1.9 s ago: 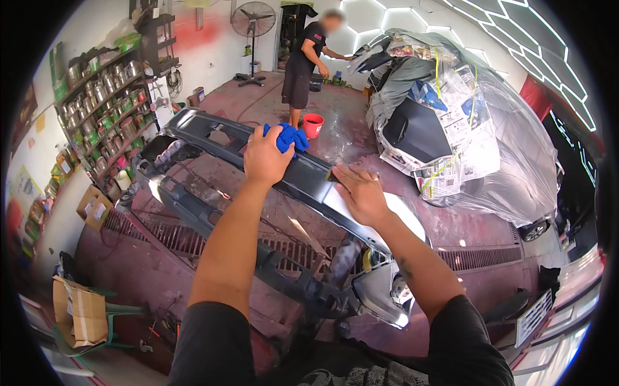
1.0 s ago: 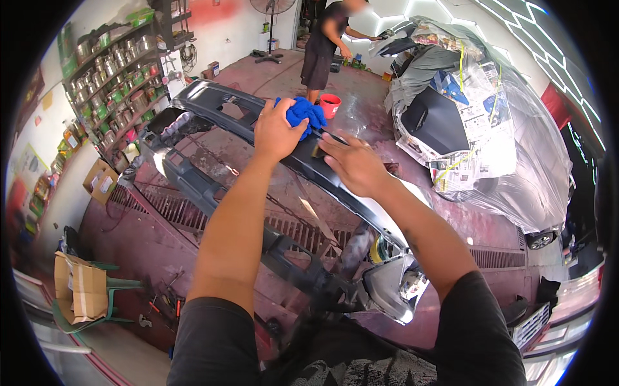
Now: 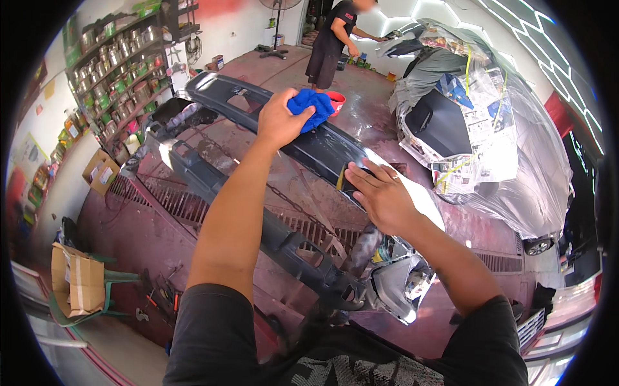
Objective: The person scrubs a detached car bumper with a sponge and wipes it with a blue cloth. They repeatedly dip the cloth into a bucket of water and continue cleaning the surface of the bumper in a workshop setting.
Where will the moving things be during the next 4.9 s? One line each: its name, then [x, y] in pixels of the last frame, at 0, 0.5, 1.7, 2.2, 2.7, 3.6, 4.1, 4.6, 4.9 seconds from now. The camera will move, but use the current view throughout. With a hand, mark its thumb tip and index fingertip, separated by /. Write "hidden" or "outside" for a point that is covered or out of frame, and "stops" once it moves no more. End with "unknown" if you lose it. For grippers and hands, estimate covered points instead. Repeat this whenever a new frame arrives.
black and yellow sanding sponge: [348, 179] [336, 171] [366, 162] [362, 174] [336, 174] [392, 178] [342, 188] [360, 158] [420, 167]
right hand: [357, 193]/[349, 173] [344, 183]/[340, 161] [374, 175]/[371, 158] [370, 187]/[364, 168] [348, 189]/[341, 167] [402, 193]/[397, 173] [345, 203]/[352, 179] [349, 166]/[362, 161] [409, 180]/[417, 167]

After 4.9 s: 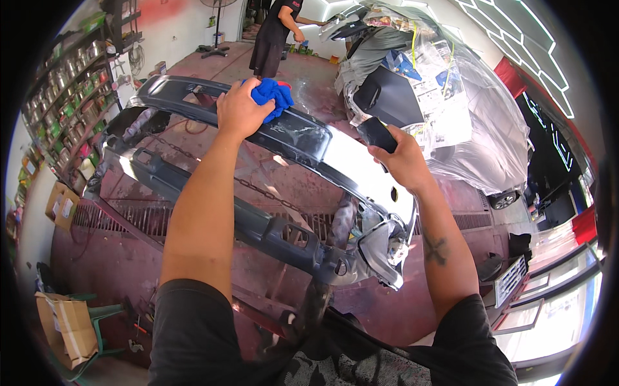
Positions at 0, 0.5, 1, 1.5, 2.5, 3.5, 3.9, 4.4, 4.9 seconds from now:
blue cloth: [272, 97] [304, 119] [313, 123] [299, 105] [307, 107] [306, 105] [307, 106] [299, 100] [296, 106]
black and yellow sanding sponge: [377, 135] [402, 182] [381, 197] [333, 168] [373, 183] [334, 168] [312, 147] [287, 136] [363, 183]
left hand: [271, 101]/[259, 86] [299, 133]/[304, 108] [313, 138]/[310, 113] [306, 106]/[287, 93] [310, 107]/[291, 95] [309, 108]/[292, 92] [311, 109]/[292, 93] [305, 104]/[284, 97] [301, 103]/[279, 97]
right hand: [370, 149]/[374, 136] [401, 183]/[406, 183] [369, 203]/[386, 189] [321, 173]/[342, 165] [349, 187]/[367, 170] [328, 179]/[348, 168] [304, 161]/[326, 150] [285, 153]/[306, 134] [352, 191]/[372, 179]

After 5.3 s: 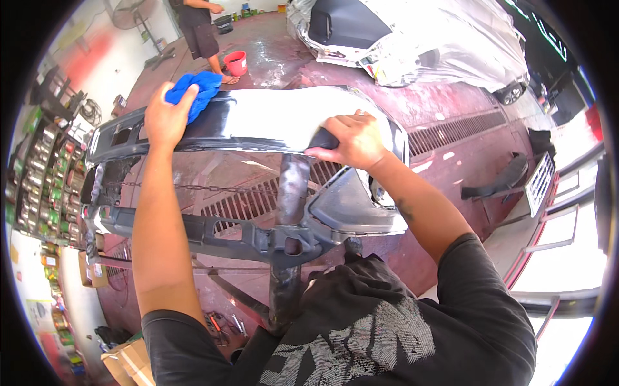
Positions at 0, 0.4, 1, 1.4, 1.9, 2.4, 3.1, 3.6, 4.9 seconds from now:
blue cloth: [196, 93] [191, 95] [365, 156] [363, 194] [348, 205] [287, 92] [294, 93] stops
black and yellow sanding sponge: [324, 139] [373, 138] [420, 194] [427, 205] [419, 208] [375, 225] [362, 227] [315, 230] [304, 232]
left hand: [196, 86]/[178, 92] [189, 95]/[179, 76] [361, 182]/[370, 170] [382, 215]/[388, 207] [340, 212]/[343, 202] [284, 81]/[270, 72] [291, 89]/[278, 72] [282, 88]/[271, 73] [290, 92]/[277, 74]
right hand: [320, 154]/[339, 132] [361, 144]/[378, 134] [419, 191]/[426, 188] [427, 212]/[433, 207] [418, 213]/[422, 210] [379, 238]/[378, 207] [358, 239]/[356, 212] [325, 249]/[321, 213] [321, 255]/[319, 215]

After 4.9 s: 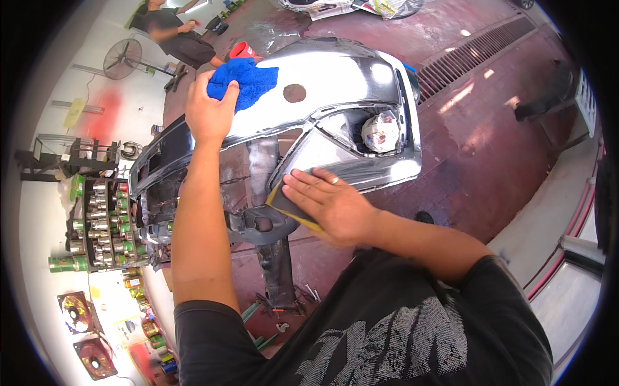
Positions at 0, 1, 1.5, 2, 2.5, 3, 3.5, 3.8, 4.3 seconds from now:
blue cloth: [242, 83] [253, 76] [249, 79] [251, 76] [252, 76] [252, 76] [254, 74] [251, 79] [247, 82]
black and yellow sanding sponge: [291, 205] [285, 201] [310, 171] [323, 147] [317, 219] [310, 217] [317, 141] [302, 168] [354, 171]
right hand: [319, 223]/[301, 185] [307, 219]/[284, 184] [333, 186]/[306, 148] [333, 168]/[317, 134] [333, 233]/[304, 203] [318, 232]/[302, 196] [338, 170]/[312, 135] [326, 185]/[302, 148] [349, 191]/[349, 156]

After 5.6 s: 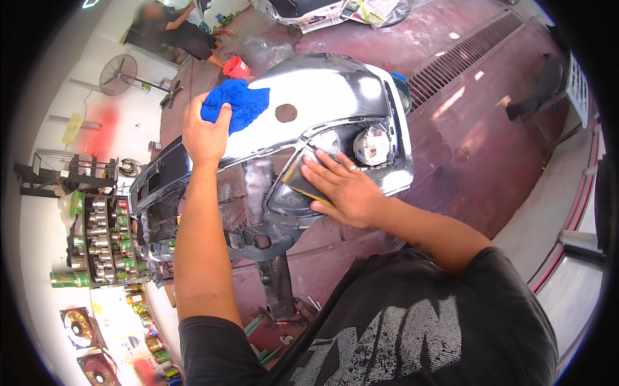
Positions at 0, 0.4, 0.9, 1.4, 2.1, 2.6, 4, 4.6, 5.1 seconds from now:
black and yellow sanding sponge: [306, 178] [331, 190] [301, 199] [322, 198] [288, 222] [342, 193] [327, 169] [354, 154] [308, 168]
right hand: [318, 206]/[311, 167] [333, 205]/[323, 169] [325, 218]/[297, 196] [346, 218]/[320, 193] [313, 234]/[296, 202] [356, 209]/[348, 182] [335, 193]/[328, 163] [351, 169]/[347, 140] [317, 196]/[302, 160]

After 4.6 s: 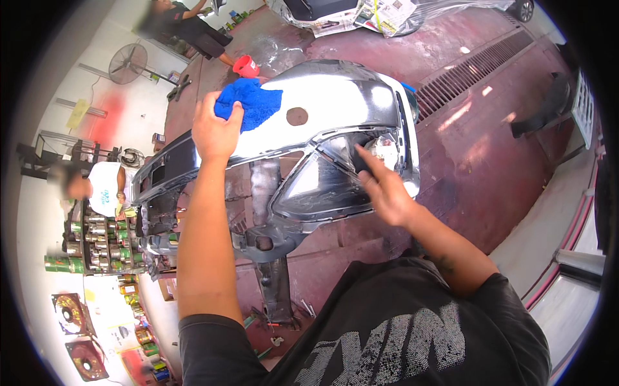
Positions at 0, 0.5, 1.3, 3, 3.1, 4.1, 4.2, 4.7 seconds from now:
blue cloth: [248, 103] [253, 99] [250, 102] [228, 112] [227, 113] [347, 195] [348, 195] [344, 188]
black and yellow sanding sponge: [360, 162] [314, 173] [289, 218] [350, 216] [369, 213] [336, 225] [355, 221] [366, 208]
left hand: [236, 104]/[222, 98] [240, 102]/[224, 95] [241, 102]/[225, 94] [217, 110]/[205, 107] [216, 111]/[204, 107] [352, 196]/[340, 185] [352, 195]/[341, 183] [355, 189]/[345, 173]
right hand: [356, 177]/[354, 148] [321, 202]/[309, 165] [301, 230]/[295, 191] [365, 229]/[361, 199] [372, 226]/[372, 195] [327, 231]/[344, 202] [347, 228]/[364, 200] [352, 219]/[377, 197]

